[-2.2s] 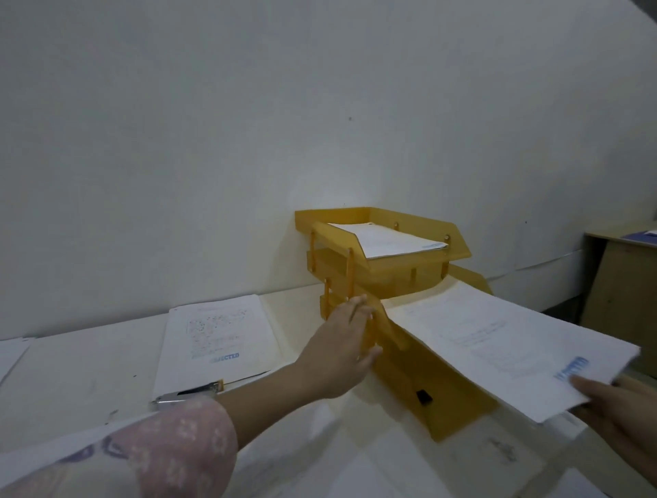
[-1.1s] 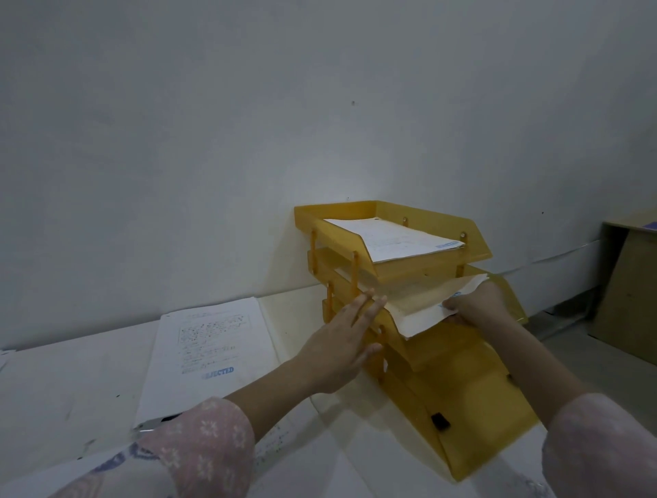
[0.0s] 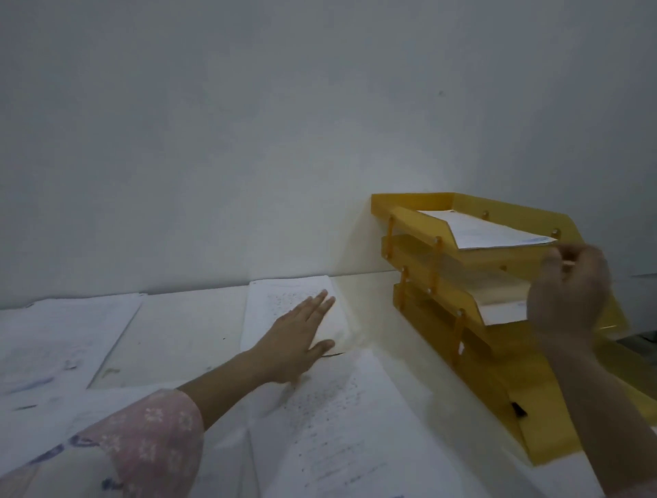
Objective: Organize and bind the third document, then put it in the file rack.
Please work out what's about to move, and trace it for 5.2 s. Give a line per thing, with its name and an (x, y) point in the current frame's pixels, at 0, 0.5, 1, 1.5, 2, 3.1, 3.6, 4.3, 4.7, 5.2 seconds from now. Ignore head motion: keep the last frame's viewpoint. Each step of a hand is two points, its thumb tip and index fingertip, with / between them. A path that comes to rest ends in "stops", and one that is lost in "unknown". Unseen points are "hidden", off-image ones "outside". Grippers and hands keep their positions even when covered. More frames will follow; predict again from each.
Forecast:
stamped document with rust-marked corner: (349, 436) (349, 436) (349, 436) (349, 436) (349, 436) (360, 444) (349, 416) (347, 401) (342, 416) (339, 416)
silver and orange stapler: (267, 363) (267, 363) (258, 366) (293, 330) (353, 333) (372, 359) stops
left hand: (340, 340)/(333, 295) (194, 343)/(175, 308) (192, 363)/(175, 329) (264, 393)/(245, 376) (289, 407)/(254, 371) (292, 400)/(291, 381) (292, 351)/(290, 339) (270, 373)/(263, 370) (266, 381)/(256, 371) (272, 388)/(263, 378)
right hand: (557, 248)/(552, 248) (320, 307)/(323, 284) (268, 365)/(274, 350) (302, 328)/(307, 328) (361, 331)/(366, 327) (362, 381)/(385, 367) (360, 360)/(380, 349) (359, 377)/(366, 364) (356, 394)/(360, 370) (355, 393)/(360, 369)

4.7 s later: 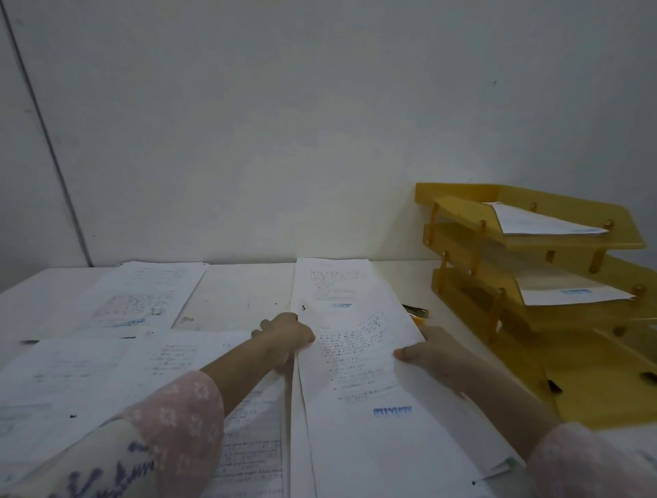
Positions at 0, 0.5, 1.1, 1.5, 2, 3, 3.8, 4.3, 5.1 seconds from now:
stamped document with rust-marked corner: (375, 388) (372, 388) (377, 377) (378, 342) (363, 215) (333, 254) (328, 267) (331, 265) (338, 261)
left hand: (314, 338)/(303, 331) (319, 344)/(311, 337) (335, 335)/(326, 298) (329, 289)/(288, 266) (309, 226)/(305, 218) (301, 272)/(291, 265) (289, 232)/(283, 225) (296, 230)/(274, 218) (299, 221)/(292, 214)
right hand: (394, 356)/(398, 339) (392, 355)/(398, 338) (395, 347)/(420, 322) (413, 322)/(411, 300) (405, 215)/(413, 198) (369, 283)/(369, 274) (361, 282)/(367, 266) (373, 229)/(376, 218) (390, 177)/(411, 157)

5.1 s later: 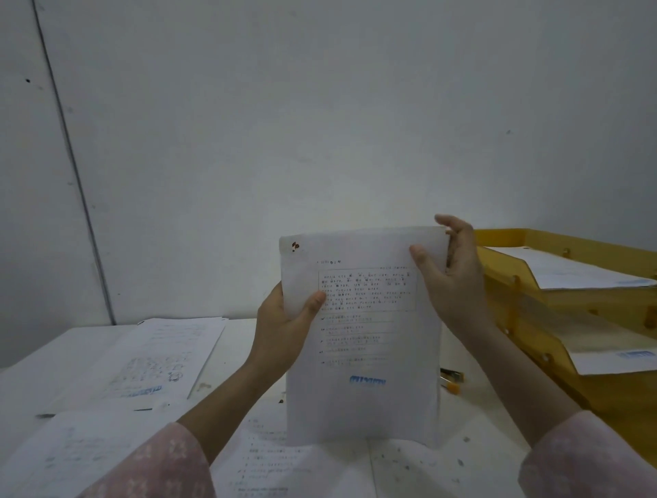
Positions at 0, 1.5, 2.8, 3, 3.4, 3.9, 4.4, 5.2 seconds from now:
stamped document with rust-marked corner: (364, 334) (357, 326) (316, 318) stops
silver and orange stapler: (450, 380) (450, 380) (450, 380) (450, 380) (450, 380) (446, 349) (443, 315) (382, 226)
left hand: (321, 289)/(314, 280) (312, 276)/(304, 269) (270, 321)/(279, 320) (269, 319)/(283, 321) (273, 305)/(274, 302) (273, 307)/(278, 305) (274, 309)/(280, 305) (278, 308)/(283, 301)
right hand: (415, 241)/(435, 219) (398, 308)/(396, 295) (348, 368)/(350, 366) (344, 372)/(350, 369) (343, 363)/(346, 352) (386, 397)/(392, 340) (441, 300)/(435, 317) (370, 211)/(370, 235)

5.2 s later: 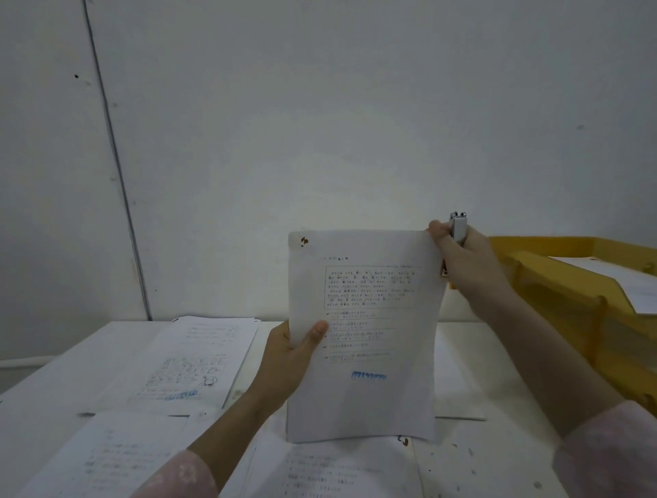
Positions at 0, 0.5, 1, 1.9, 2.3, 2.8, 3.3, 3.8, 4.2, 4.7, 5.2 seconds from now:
stamped document with rust-marked corner: (364, 334) (368, 333) (358, 339) (361, 338) (358, 340) (357, 339) (356, 344) (351, 347) (349, 346) (362, 339) (366, 339)
silver and orange stapler: (456, 236) (454, 236) (477, 249) (520, 218) (359, 190) (325, 196) (306, 212) (297, 209) (299, 206) (422, 194) (440, 380)
left hand: (324, 320)/(328, 313) (329, 312)/(325, 300) (318, 303)/(319, 296) (319, 305)/(325, 296) (318, 305)/(324, 297) (313, 305)/(324, 299) (317, 305)/(326, 304) (322, 307)/(329, 310) (326, 304)/(330, 310) (320, 309)/(329, 300) (319, 308)/(328, 297)
right hand: (434, 217)/(431, 244) (431, 220)/(427, 237) (456, 218)/(445, 224) (515, 181)/(486, 200) (341, 154)/(347, 193) (312, 157)/(328, 198) (289, 165)/(303, 216) (304, 172)/(290, 213) (307, 171)/(292, 214) (429, 157)/(418, 178) (429, 375)/(432, 371)

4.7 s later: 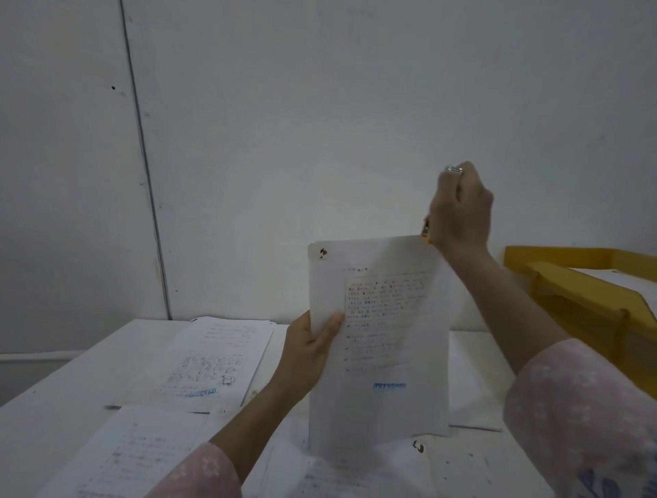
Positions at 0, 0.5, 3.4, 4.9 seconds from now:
stamped document with rust-marked corner: (380, 344) (381, 343) hidden outside
silver and orange stapler: (441, 203) (456, 388) (463, 402) (463, 402)
right hand: (449, 168)/(438, 189) (444, 383)/(446, 379) unknown

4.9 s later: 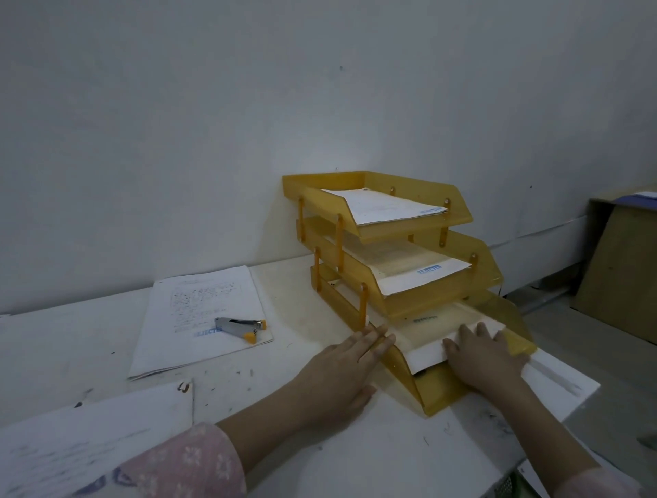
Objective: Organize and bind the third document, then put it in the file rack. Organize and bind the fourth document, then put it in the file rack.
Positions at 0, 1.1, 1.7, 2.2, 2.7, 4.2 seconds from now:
stamped document with rust-marked corner: (436, 331) (379, 324) stops
document stamped REJECTED: (202, 318) (202, 318) (202, 318) (202, 318) (211, 315) (153, 263)
silver and orange stapler: (240, 328) hidden (223, 320) (265, 286) (250, 293) (222, 275)
left hand: (379, 380)/(395, 329) (98, 380)/(100, 347) (144, 336)/(141, 320) (145, 316)/(133, 319) (159, 312)/(154, 312) (94, 281)/(90, 265)
right hand: (448, 336)/(462, 327) (203, 337)/(208, 315) (224, 317)/(234, 315) (259, 294)/(271, 295) (245, 308)/(260, 298) (203, 268)/(204, 271)

